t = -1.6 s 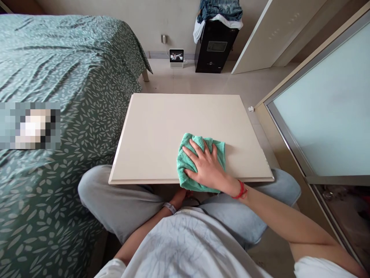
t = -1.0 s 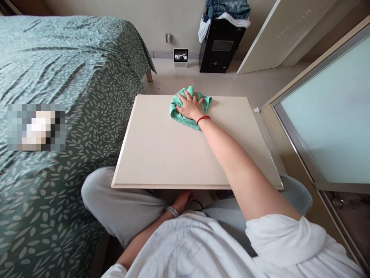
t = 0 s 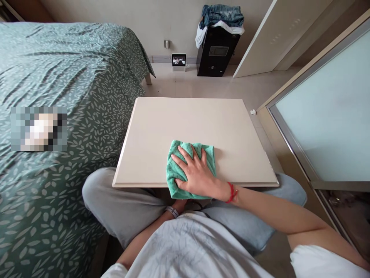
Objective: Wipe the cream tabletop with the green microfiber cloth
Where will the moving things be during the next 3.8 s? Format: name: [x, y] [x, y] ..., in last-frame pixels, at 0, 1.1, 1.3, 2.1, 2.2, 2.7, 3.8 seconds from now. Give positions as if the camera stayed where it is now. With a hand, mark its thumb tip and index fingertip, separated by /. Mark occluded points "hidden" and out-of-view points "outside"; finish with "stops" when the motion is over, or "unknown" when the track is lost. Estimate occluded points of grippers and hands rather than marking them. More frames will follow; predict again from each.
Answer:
green microfiber cloth: [191, 169] [178, 141] [182, 167] [168, 110] [168, 108] [165, 122] [154, 112]
right hand: [173, 179]/[170, 155] [166, 149]/[160, 131] [168, 180]/[158, 159] [154, 109]/[154, 100] [152, 105]/[155, 100] [148, 129]/[148, 114] [140, 115]/[140, 104]

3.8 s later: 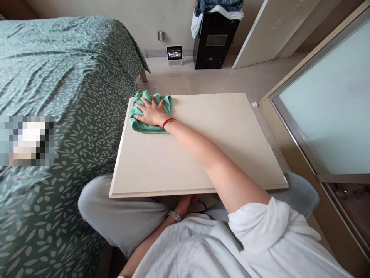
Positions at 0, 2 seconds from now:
green microfiber cloth: [150, 113] [137, 116]
right hand: [135, 116]/[134, 105] [123, 120]/[123, 109]

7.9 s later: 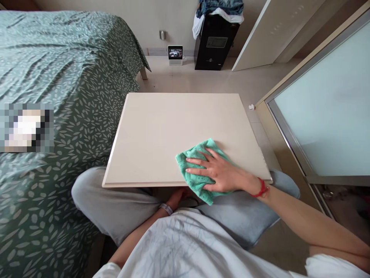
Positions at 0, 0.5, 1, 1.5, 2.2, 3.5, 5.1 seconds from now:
green microfiber cloth: [203, 169] [226, 104] [230, 104] [246, 151] [222, 120] [211, 145] [189, 124]
right hand: [200, 187]/[184, 173] [212, 97]/[212, 92] [217, 94]/[223, 93] [235, 143]/[238, 129] [207, 117]/[207, 106] [197, 151]/[190, 136] [175, 128]/[171, 115]

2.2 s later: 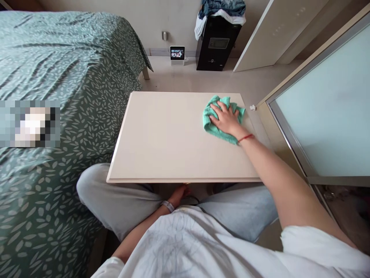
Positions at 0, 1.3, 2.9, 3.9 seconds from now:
green microfiber cloth: [223, 119] [212, 144] [191, 123] [189, 157]
right hand: [208, 116]/[209, 106] [198, 149]/[191, 135] [177, 127]/[173, 114] [175, 168]/[165, 149]

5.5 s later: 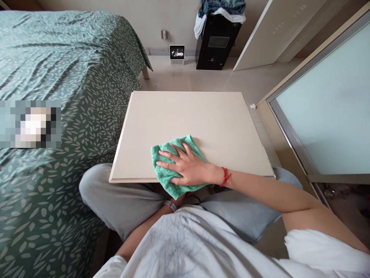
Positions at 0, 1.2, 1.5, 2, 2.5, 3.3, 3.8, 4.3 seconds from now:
green microfiber cloth: [179, 165] [174, 138] [168, 169] [163, 113] [164, 111] [155, 112] [155, 113] [146, 169]
right hand: [170, 179]/[155, 164] [162, 149]/[153, 133] [165, 189]/[148, 178] [150, 116]/[146, 106] [150, 114]/[147, 103] [144, 115]/[139, 106] [144, 119]/[137, 109] [144, 177]/[127, 179]

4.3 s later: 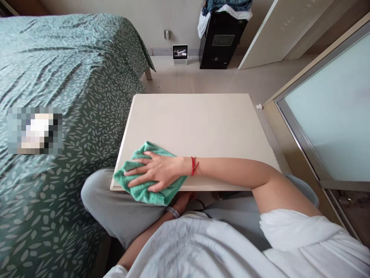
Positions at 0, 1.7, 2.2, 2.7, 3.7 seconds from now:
green microfiber cloth: [148, 175] [139, 116] [163, 106] [241, 109] [139, 160]
right hand: [146, 183]/[129, 186] [131, 121]/[123, 114] [152, 108]/[149, 97] [231, 101]/[234, 95] [134, 171]/[117, 166]

